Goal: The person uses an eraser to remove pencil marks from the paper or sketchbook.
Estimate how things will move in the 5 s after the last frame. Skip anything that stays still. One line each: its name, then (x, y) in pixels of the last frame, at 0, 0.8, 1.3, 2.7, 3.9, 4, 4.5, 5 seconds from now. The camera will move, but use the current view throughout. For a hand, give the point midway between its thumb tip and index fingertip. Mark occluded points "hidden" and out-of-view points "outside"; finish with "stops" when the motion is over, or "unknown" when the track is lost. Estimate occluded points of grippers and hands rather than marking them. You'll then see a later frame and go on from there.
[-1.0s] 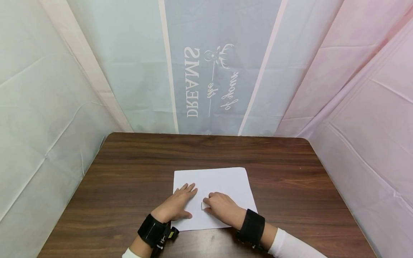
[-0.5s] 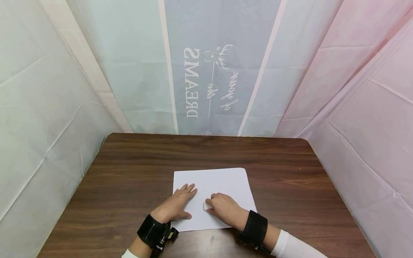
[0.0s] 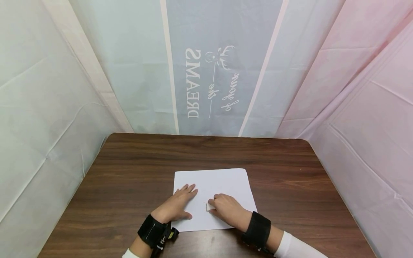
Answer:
small white eraser: (210, 207) (214, 207) (217, 208) (222, 207) (227, 207) (228, 207) stops
right hand: (213, 212) (218, 213) (220, 213) (226, 213) (231, 213) (232, 213) (234, 213) (235, 213)

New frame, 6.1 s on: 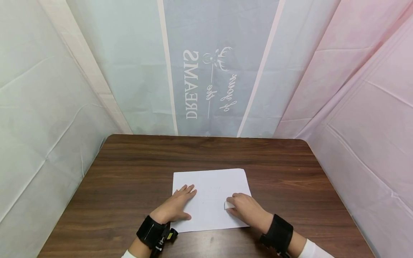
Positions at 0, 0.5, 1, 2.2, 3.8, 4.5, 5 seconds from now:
small white eraser: (228, 205) (219, 196) (210, 187) (203, 186) (206, 186) (208, 186) (210, 186)
right hand: (231, 210) (221, 199) (211, 190) (205, 189) (209, 189) (212, 189) (213, 189)

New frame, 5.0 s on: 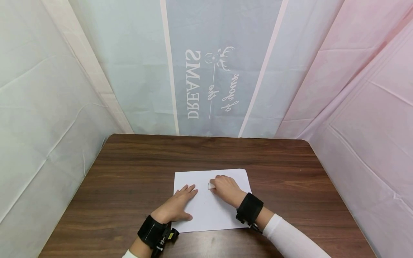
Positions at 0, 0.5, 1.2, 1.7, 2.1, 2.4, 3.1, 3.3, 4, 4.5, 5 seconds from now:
small white eraser: (211, 186) (212, 186) (213, 186) (215, 186) (217, 186) (218, 186) (220, 186) (220, 186) (222, 187) (225, 187) (227, 187)
right hand: (215, 189) (216, 189) (218, 190) (219, 190) (221, 190) (222, 190) (224, 190) (225, 190) (227, 190) (229, 191) (231, 191)

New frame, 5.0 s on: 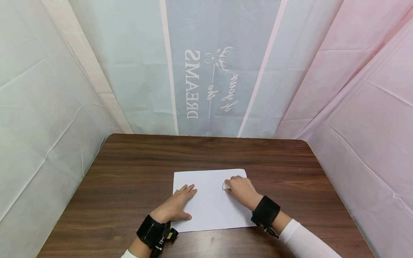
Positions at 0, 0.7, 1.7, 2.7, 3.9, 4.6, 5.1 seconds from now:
small white eraser: (226, 186) (227, 186) (223, 186) (203, 189) (204, 190) (208, 190) (210, 189)
right hand: (230, 190) (232, 190) (227, 190) (205, 192) (207, 193) (212, 193) (214, 193)

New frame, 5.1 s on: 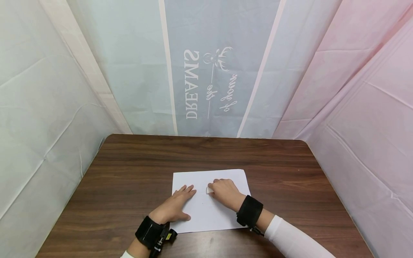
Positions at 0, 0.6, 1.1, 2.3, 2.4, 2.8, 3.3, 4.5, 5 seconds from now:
small white eraser: (210, 190) (212, 190) (213, 190) (217, 190) (218, 190) (219, 189) (221, 189) (225, 189) (226, 189)
right hand: (213, 193) (216, 193) (218, 193) (222, 193) (222, 192) (224, 192) (225, 192) (230, 192) (231, 192)

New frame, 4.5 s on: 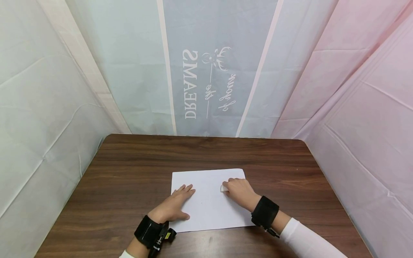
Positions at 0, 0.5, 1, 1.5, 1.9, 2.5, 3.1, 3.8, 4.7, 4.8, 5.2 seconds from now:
small white eraser: (224, 188) (225, 188) (225, 188) (220, 188) (210, 188) (201, 190) (202, 192) (203, 192) (206, 191) stops
right hand: (228, 191) (230, 191) (229, 192) (224, 192) (212, 191) (203, 193) (204, 195) (207, 195) (210, 195) stops

